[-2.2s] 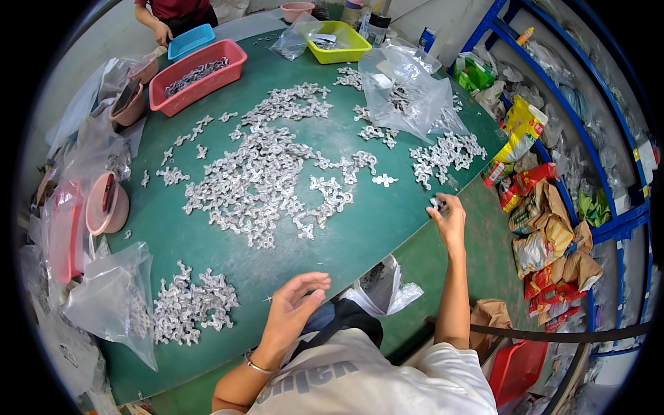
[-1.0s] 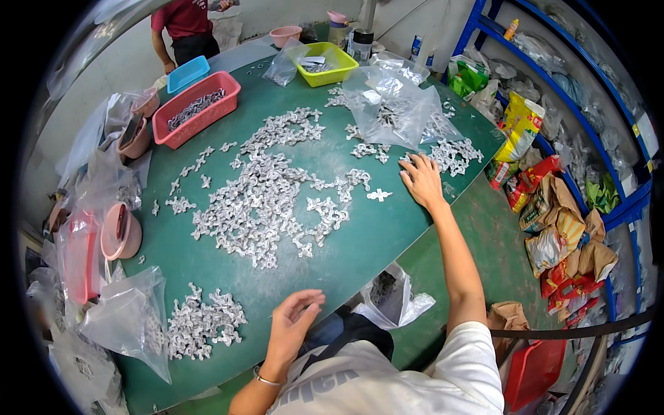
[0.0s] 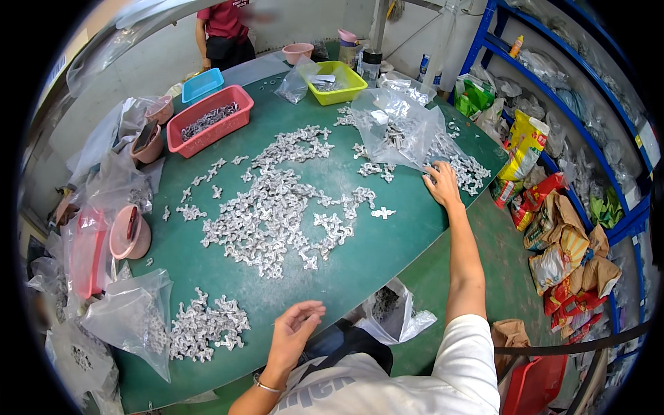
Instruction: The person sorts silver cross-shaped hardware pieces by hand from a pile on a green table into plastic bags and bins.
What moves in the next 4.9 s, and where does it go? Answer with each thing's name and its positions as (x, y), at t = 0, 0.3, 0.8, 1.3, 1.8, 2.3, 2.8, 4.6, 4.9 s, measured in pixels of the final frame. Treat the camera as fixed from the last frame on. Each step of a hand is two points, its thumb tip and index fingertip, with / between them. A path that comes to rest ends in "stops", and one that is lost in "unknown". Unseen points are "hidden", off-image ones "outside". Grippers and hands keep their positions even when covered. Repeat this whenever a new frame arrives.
flat silver cross piece: (383, 213) (383, 213) (383, 213) (383, 213) (383, 213) (372, 222) (375, 232) (303, 298) (306, 299)
left hand: (318, 317)/(319, 304) (321, 316)/(323, 304) (333, 302)/(335, 277) (334, 277)/(332, 252) (331, 271)/(330, 247) (311, 277)/(313, 261) (316, 293)/(314, 271) (289, 309)/(289, 299) (295, 310)/(292, 298)
right hand: (425, 178)/(427, 169) (424, 180)/(429, 166) (364, 214)/(374, 190) (416, 148)/(445, 147) (389, 131)/(394, 132) (382, 227)/(379, 218) (389, 228)/(390, 225) (318, 292)/(308, 286) (317, 294)/(312, 291)

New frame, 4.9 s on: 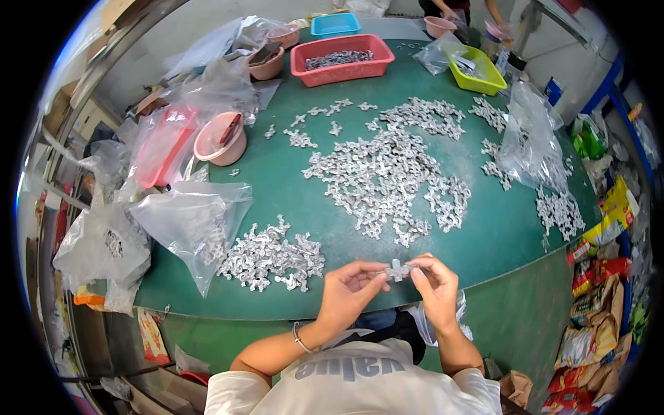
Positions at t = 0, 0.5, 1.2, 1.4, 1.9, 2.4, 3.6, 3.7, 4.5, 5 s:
flat silver cross piece: (397, 271) (399, 269) (385, 263) (337, 230) (244, 227) (178, 277) (172, 280) stops
left hand: (383, 278)/(385, 265) (386, 279)/(388, 267) (369, 267)/(372, 259) (324, 237)/(327, 230) (230, 237)/(231, 230) (177, 281)/(173, 279) (394, 234)/(405, 218) (395, 232)/(404, 220) (397, 225)/(400, 216) (371, 272)/(374, 260)
right hand: (411, 271)/(407, 265) (412, 267)/(410, 265) (414, 264)/(406, 266) (416, 262)/(412, 262) (414, 261)/(411, 261) (445, 244)/(446, 241) (431, 235)/(438, 219) (424, 244)/(429, 229) (386, 285)/(390, 280) (387, 284)/(394, 281)

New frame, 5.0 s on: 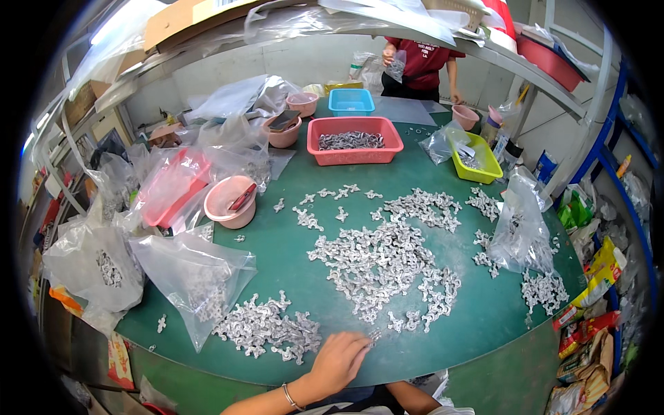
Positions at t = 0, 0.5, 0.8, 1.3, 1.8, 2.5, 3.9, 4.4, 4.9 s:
silver cross-shaped piece: (375, 336) (373, 353) (367, 354) (386, 360) (388, 370) (370, 375) (356, 348) (364, 351) (219, 332)
left hand: (366, 352)/(370, 342) (366, 366)/(367, 359) (361, 367)/(362, 360) (378, 371)/(379, 364) (378, 381)/(381, 374) (361, 386)/(364, 379) (347, 351)/(354, 341) (347, 354)/(356, 346) (215, 336)/(214, 328)
right hand: (372, 359)/(379, 356) (384, 357)/(390, 357) (417, 365)/(419, 366) outside outside outside outside (377, 353)/(376, 345) (355, 356)/(351, 348)

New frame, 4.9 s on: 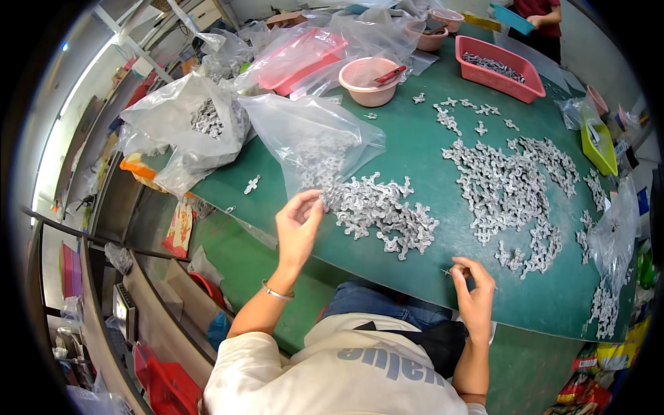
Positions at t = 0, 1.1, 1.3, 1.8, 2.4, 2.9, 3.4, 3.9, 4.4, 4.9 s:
silver cross-shaped piece: hidden (517, 259) (519, 257) (498, 275) (498, 282) hidden hidden hidden hidden hidden
silver cross-shaped piece: hidden hidden hidden (523, 248) (523, 248) (523, 248) (520, 257) (532, 268) (539, 265) (534, 281)
left hand: (320, 203)/(320, 194) (383, 210)/(386, 196) (442, 266)/(452, 252) (483, 280)/(497, 262) (482, 284)/(494, 269) (419, 229)/(412, 227) (471, 266)/(485, 240) (511, 275)/(522, 259) (512, 275)/(524, 258) (503, 291)/(516, 273)
right hand: (456, 272)/(457, 262) (525, 268)/(530, 259) (516, 255)/(520, 249) (507, 281)/(509, 271) (502, 295)/(510, 283) (518, 262)/(528, 248) (505, 265)/(517, 254) (515, 282)/(529, 262) (531, 277)/(536, 267) (526, 290)/(534, 282)

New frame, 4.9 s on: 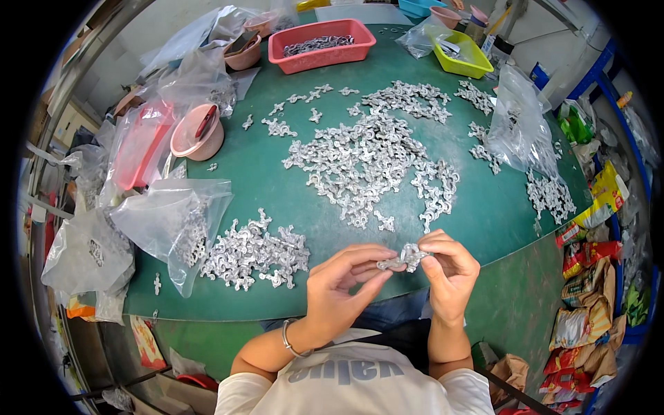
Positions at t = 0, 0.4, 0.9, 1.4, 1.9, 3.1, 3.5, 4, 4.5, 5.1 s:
silver cross-shaped piece: (405, 258) (406, 284) (404, 295) (398, 286) (396, 280) hidden hidden hidden hidden hidden
silver cross-shaped piece: (385, 221) (385, 221) (385, 221) (385, 221) (385, 221) (386, 221) (391, 268) (385, 267) (384, 276) (387, 271)
left hand: (386, 276)/(388, 253) (385, 300)/(387, 280) (392, 312)/(393, 295) (388, 304)/(387, 287) (375, 287)/(386, 287) (251, 256)/(237, 239) (370, 275)/(386, 255) (373, 277)/(379, 260) (372, 290)/(373, 265) (366, 282)/(373, 279)
right hand: (417, 258)/(421, 246) (420, 277)/(421, 264) (422, 283)/(414, 271) (418, 276)/(412, 266) (421, 263)/(415, 266) (389, 232)/(395, 218) (396, 272)/(389, 257) (406, 264)/(400, 258) (407, 268)/(403, 261) (405, 262)/(400, 263)

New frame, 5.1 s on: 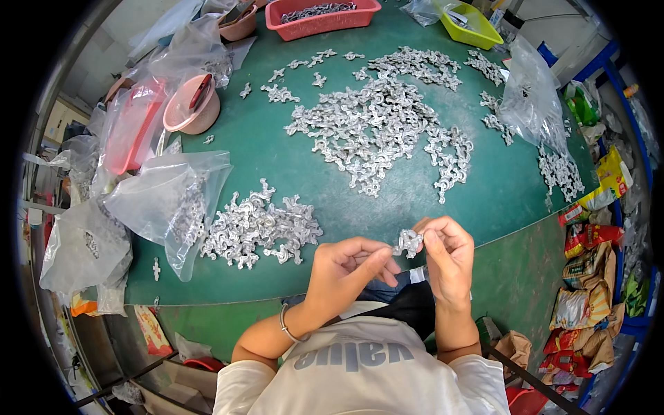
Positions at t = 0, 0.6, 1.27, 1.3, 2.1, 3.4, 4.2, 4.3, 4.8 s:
silver cross-shaped piece: (442, 188) (441, 187) (400, 239) (400, 240) (396, 247) (406, 273) (355, 246) (300, 230) hidden
left hand: (383, 256)/(391, 252) (280, 246)/(277, 238) (387, 253)/(393, 229) (386, 253)/(392, 230) (377, 239)/(381, 241) (383, 270)/(383, 264) (341, 240)/(339, 243) (289, 226)/(287, 230) (303, 240)/(298, 224)
right hand: (425, 233)/(419, 234) (443, 196)/(447, 186) (416, 239)/(406, 233) (416, 240)/(406, 233) (414, 250)/(409, 252) (415, 280)/(421, 272) (432, 236)/(425, 237) (460, 204)/(462, 200) (450, 186)/(454, 179)

